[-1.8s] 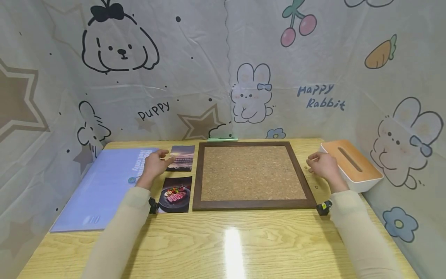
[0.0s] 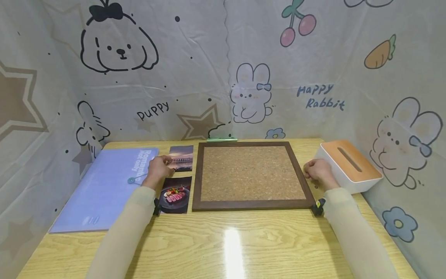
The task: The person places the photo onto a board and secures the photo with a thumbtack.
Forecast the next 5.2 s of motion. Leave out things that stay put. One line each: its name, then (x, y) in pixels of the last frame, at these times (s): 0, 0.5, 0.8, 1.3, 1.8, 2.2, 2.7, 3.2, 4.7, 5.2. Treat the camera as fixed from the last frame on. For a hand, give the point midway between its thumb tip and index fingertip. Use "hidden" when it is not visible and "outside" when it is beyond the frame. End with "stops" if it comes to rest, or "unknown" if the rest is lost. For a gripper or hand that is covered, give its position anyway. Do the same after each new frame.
sunset bridge photo: (180, 158) (179, 158) (178, 157) (178, 156) (182, 152) (194, 153) (211, 161) (222, 171) (225, 176) (225, 176)
red thumbtack: (305, 170) (304, 171) (304, 169) (302, 166) (294, 161) (286, 157) (274, 159) (263, 161) (228, 165) (227, 165)
left hand: (173, 164) (172, 166) (169, 162) (169, 160) (174, 156) (185, 157) (202, 165) (213, 174) (217, 181) (217, 181)
right hand: (304, 169) (304, 170) (303, 168) (302, 162) (293, 158) (285, 155) (272, 157) (261, 159) (228, 165) (226, 165)

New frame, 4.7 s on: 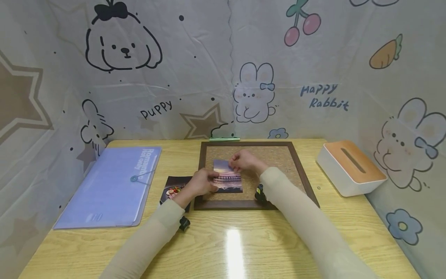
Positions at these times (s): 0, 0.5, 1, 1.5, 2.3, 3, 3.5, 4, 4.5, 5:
left hand: (219, 180) (219, 180) (219, 180) (219, 180) (216, 179) (197, 168) (185, 170) (177, 180) (175, 186) (174, 190)
right hand: (230, 164) (229, 164) (230, 164) (229, 163) (247, 159) (266, 159) (282, 159) (296, 163) (309, 172) (314, 181)

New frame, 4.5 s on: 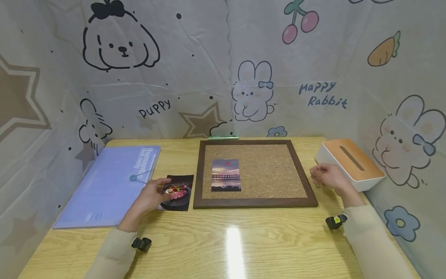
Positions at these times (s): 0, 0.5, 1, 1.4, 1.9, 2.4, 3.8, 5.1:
dark food photo: (176, 193) (177, 192) (179, 192) (181, 193) (180, 193) (176, 183) (234, 168) (264, 175)
blue thumbtack: (317, 185) (317, 185) (317, 186) (317, 186) (316, 186) (314, 183) (296, 163) (275, 160)
left hand: (174, 185) (173, 189) (172, 192) (171, 193) (169, 193) (167, 182) (223, 167) (255, 173)
right hand: (308, 170) (313, 179) (314, 183) (316, 185) (314, 185) (312, 180) (294, 162) (273, 160)

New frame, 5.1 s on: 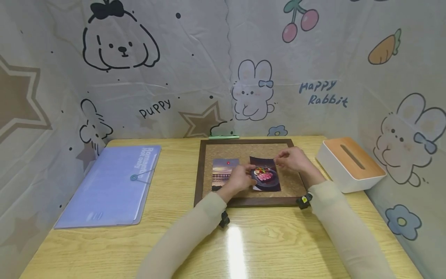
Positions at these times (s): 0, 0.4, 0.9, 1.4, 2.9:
blue thumbtack: (275, 160) (270, 163) (268, 164) stops

